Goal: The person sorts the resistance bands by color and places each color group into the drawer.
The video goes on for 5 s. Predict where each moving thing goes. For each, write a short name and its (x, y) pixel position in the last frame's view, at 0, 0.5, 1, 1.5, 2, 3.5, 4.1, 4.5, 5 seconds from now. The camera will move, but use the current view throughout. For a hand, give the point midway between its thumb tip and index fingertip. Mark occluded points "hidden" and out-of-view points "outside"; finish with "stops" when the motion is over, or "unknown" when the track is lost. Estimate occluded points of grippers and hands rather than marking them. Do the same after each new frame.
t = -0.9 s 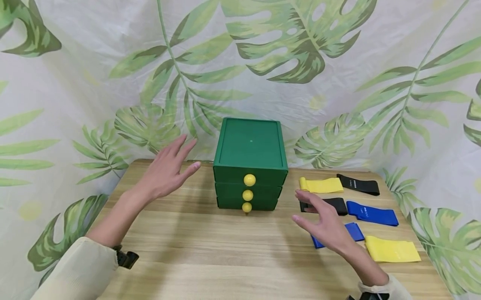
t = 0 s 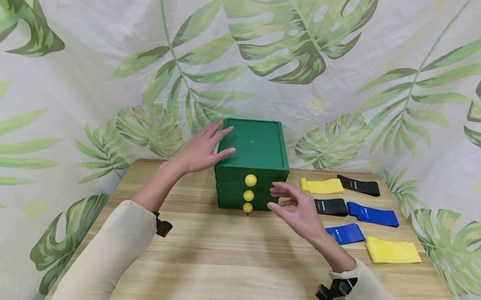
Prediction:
green drawer with yellow knob: (251, 176) (251, 176) (251, 176) (251, 176) (251, 177) (250, 204) stops
left hand: (224, 139) (232, 140) (236, 141) unknown
right hand: (262, 193) (251, 187) (245, 184) (241, 182) (240, 182) (240, 215) (242, 220) (254, 229) (285, 244)

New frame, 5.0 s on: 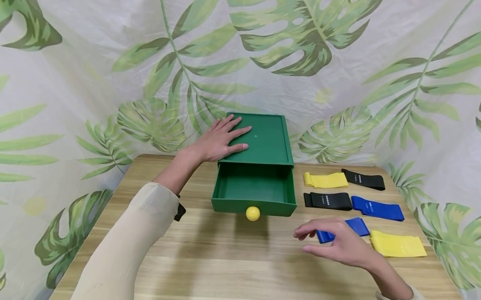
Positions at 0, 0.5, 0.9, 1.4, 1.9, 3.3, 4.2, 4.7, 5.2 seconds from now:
right hand: (289, 238) (319, 231) (342, 226) (365, 226) (381, 229) (395, 241) (397, 239) (394, 232) (393, 223)

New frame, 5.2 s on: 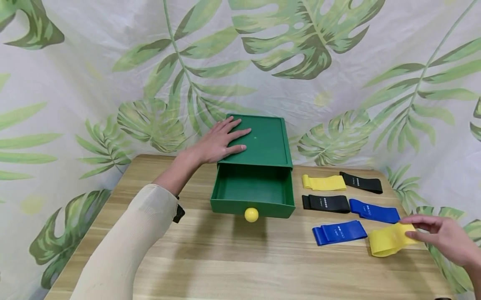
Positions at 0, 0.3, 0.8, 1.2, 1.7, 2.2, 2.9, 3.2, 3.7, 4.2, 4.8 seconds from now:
yellow resistance band: (392, 239) (391, 233) (376, 215) (360, 200) (342, 183) (310, 173) (255, 174) (239, 177) (239, 184) (245, 188) (255, 189)
right hand: (390, 226) (389, 220) (377, 203) (363, 188) (346, 170) (309, 160) (252, 160) (236, 164) (239, 175) (249, 181) (269, 169)

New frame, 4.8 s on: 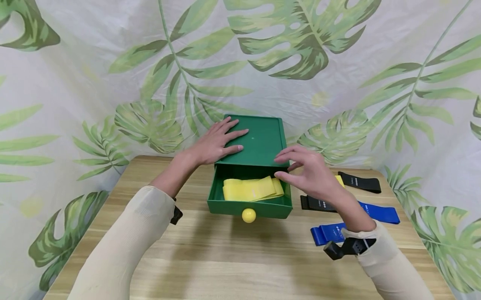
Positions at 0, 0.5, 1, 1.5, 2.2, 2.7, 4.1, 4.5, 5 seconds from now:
yellow resistance band: (339, 180) (339, 180) (339, 180) (339, 180) (339, 180) (317, 184) stops
right hand: (266, 170) (289, 162) (305, 167) (312, 171) (321, 178) (324, 181) (325, 179) (324, 176) (321, 169)

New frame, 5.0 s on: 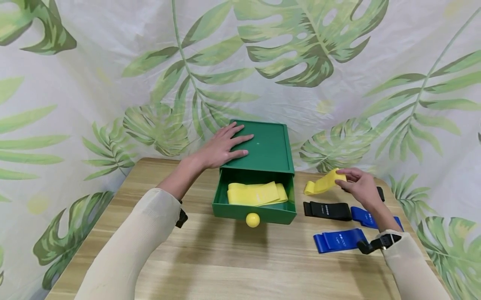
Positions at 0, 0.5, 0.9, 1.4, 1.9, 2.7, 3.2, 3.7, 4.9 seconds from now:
yellow resistance band: (325, 182) (328, 177) (329, 170) (328, 164) (317, 163) (269, 165) (242, 173) (245, 182) (261, 190)
right hand: (325, 176) (326, 169) (324, 163) (328, 157) (319, 153) (267, 158) (238, 165) (244, 176) (261, 184)

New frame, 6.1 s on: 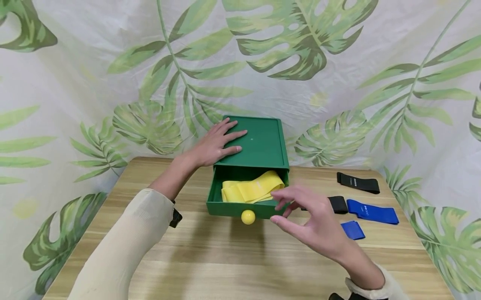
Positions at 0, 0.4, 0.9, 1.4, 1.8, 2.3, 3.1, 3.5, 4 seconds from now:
green drawer with yellow knob: (249, 205) (249, 205) (249, 205) (248, 205) (249, 200) (250, 189) (251, 175) stops
right hand: (262, 209) (250, 221) (242, 222) (239, 219) (239, 212) (240, 198) (241, 180) (241, 178) (246, 188)

